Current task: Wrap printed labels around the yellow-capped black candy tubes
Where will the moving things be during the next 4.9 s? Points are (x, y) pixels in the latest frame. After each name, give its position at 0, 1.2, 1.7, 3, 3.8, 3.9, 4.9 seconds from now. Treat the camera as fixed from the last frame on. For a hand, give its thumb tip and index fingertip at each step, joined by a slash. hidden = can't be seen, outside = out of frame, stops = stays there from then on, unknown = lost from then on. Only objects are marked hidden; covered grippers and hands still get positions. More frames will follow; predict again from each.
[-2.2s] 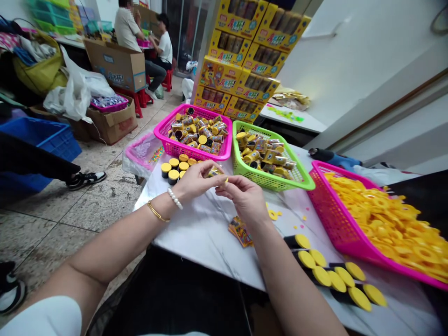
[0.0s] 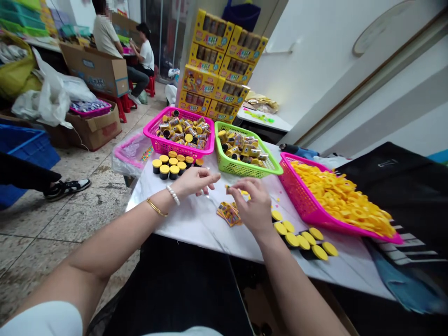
yellow-capped black candy tube: hidden hidden hidden (216, 155) (204, 161) stops
printed yellow label: (230, 189) (207, 168) (197, 159) (204, 157) (201, 161) stops
left hand: (225, 178)/(215, 186) (213, 164)/(206, 168) (199, 155)/(194, 158) (199, 151)/(196, 154) (209, 162)/(204, 159) (211, 163)/(206, 160) (206, 153)/(198, 162)
right hand: (230, 188)/(229, 192) (211, 165)/(209, 174) (193, 164)/(199, 165) (212, 158)/(218, 151) (207, 168)/(208, 159) (206, 167)/(208, 160) (207, 161)/(203, 161)

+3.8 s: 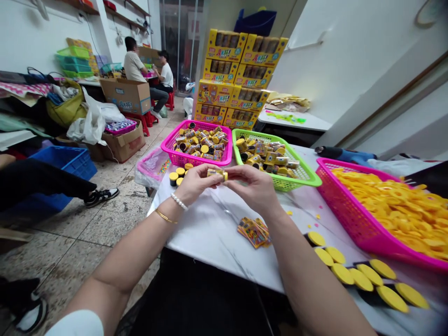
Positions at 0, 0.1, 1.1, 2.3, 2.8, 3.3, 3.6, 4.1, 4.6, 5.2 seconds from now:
printed yellow label: (216, 174) (213, 173) (214, 176) (218, 181) (218, 184) hidden hidden hidden hidden hidden
printed yellow label: hidden hidden hidden hidden hidden hidden (248, 225) (223, 183) stops
left hand: (224, 176)/(220, 171) (226, 177)/(221, 173) (221, 166)/(213, 175) (218, 164)/(212, 182) (219, 166)/(217, 183) (231, 181)/(224, 191) (233, 192)/(225, 196) (233, 180)/(224, 188) (217, 165)/(212, 183) (225, 174)/(222, 182)
right hand: (222, 182)/(224, 172) (221, 181)/(223, 173) (222, 175)/(218, 174) (221, 183)/(222, 174) (216, 192)/(216, 180) (249, 193)/(247, 191) (251, 229)/(254, 237) (223, 181)/(225, 179) (227, 178)/(233, 191) (229, 179)/(231, 192)

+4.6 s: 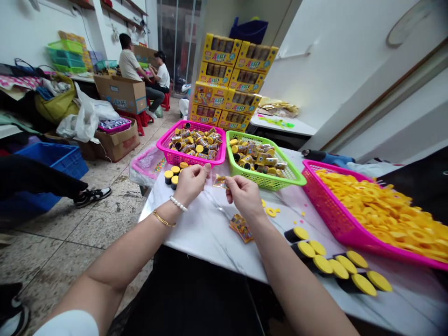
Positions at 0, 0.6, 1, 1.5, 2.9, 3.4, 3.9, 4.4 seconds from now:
yellow-capped black candy tube: hidden hidden hidden (184, 183) (189, 186) (189, 187) (182, 190) (179, 192)
printed yellow label: (220, 181) (220, 181) (219, 177) (158, 195) (179, 189) (178, 189) (177, 191) (176, 193)
left hand: (212, 163)/(207, 180) (219, 172)/(216, 179) (219, 174)/(217, 175) (157, 193)/(152, 195) (176, 185)/(175, 187) (174, 183)/(171, 186) (177, 188)/(176, 182) (185, 194)/(180, 189)
right hand: (221, 175)/(227, 188) (223, 176)/(224, 189) (217, 179)/(217, 185) (181, 180)/(183, 177) (187, 185)/(192, 180) (186, 191)/(191, 185) (183, 198)/(185, 183) (183, 197)/(181, 187)

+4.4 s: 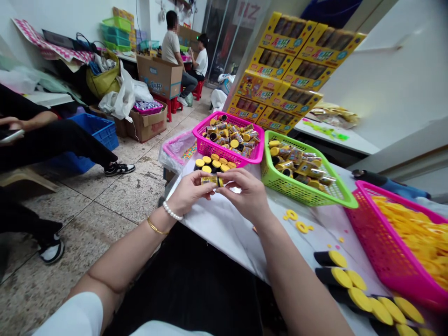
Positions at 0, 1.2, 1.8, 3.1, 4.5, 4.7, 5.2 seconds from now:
printed yellow label: hidden hidden hidden (255, 220) (200, 205) (191, 201) (184, 194)
left hand: (220, 184)/(213, 178) (215, 176)/(211, 184) (211, 172)/(208, 191) (230, 207)/(221, 209) (197, 207)/(195, 208) (191, 201)/(187, 205) (179, 194)/(179, 196)
right hand: (216, 187)/(215, 177) (219, 187)/(220, 183) (214, 189)/(217, 181) (260, 221)/(258, 223) (200, 208)/(199, 218) (195, 200)/(198, 213) (205, 175)/(209, 167)

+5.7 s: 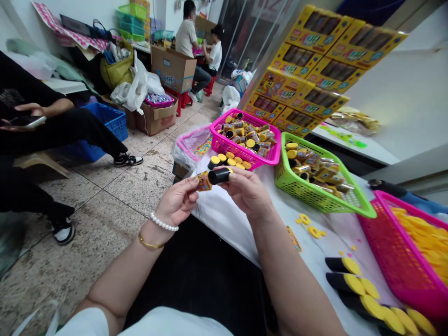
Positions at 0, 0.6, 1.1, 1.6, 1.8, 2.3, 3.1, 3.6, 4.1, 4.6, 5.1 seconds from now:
yellow-capped black candy tube: (219, 175) (218, 181) (211, 178) (207, 179) (206, 180) (211, 186) (270, 176) (302, 170) stops
printed yellow label: (204, 181) (204, 182) (206, 178) (204, 179) (202, 179) (209, 184) (271, 176) (307, 172) stops
printed yellow label: hidden hidden hidden hidden hidden hidden hidden (278, 231) (258, 207) (229, 186) (228, 188)
left hand: (199, 181)/(198, 181) (203, 176)/(197, 179) (209, 181)/(203, 169) (210, 173)/(207, 173) (211, 181)/(207, 176) (211, 171)/(206, 184) (218, 167)/(220, 177) (234, 183)/(225, 186) (249, 193)/(240, 199) (227, 181)/(218, 185) (225, 181)/(220, 184)
right hand: (228, 174)/(221, 170) (216, 177)/(222, 181) (213, 187)/(212, 170) (215, 184)/(211, 178) (207, 186)/(209, 182) (215, 182)/(215, 180) unknown

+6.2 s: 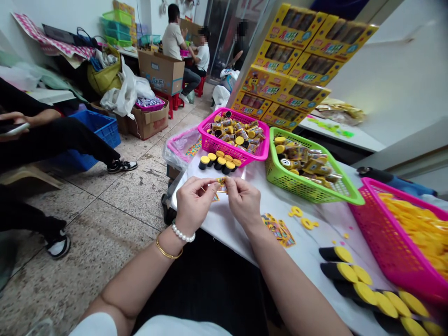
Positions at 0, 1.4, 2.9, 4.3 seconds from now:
yellow-capped black candy tube: (228, 168) (229, 172) (212, 179) (213, 189)
printed yellow label: (220, 183) (212, 174) (207, 178) (211, 188)
left hand: (219, 185)/(220, 184) (208, 174)/(211, 173) (218, 180)/(213, 177) (215, 175)/(211, 186)
right hand: (227, 178)/(229, 195) (229, 171)/(229, 168) (216, 187)/(219, 177) (210, 192)/(209, 178)

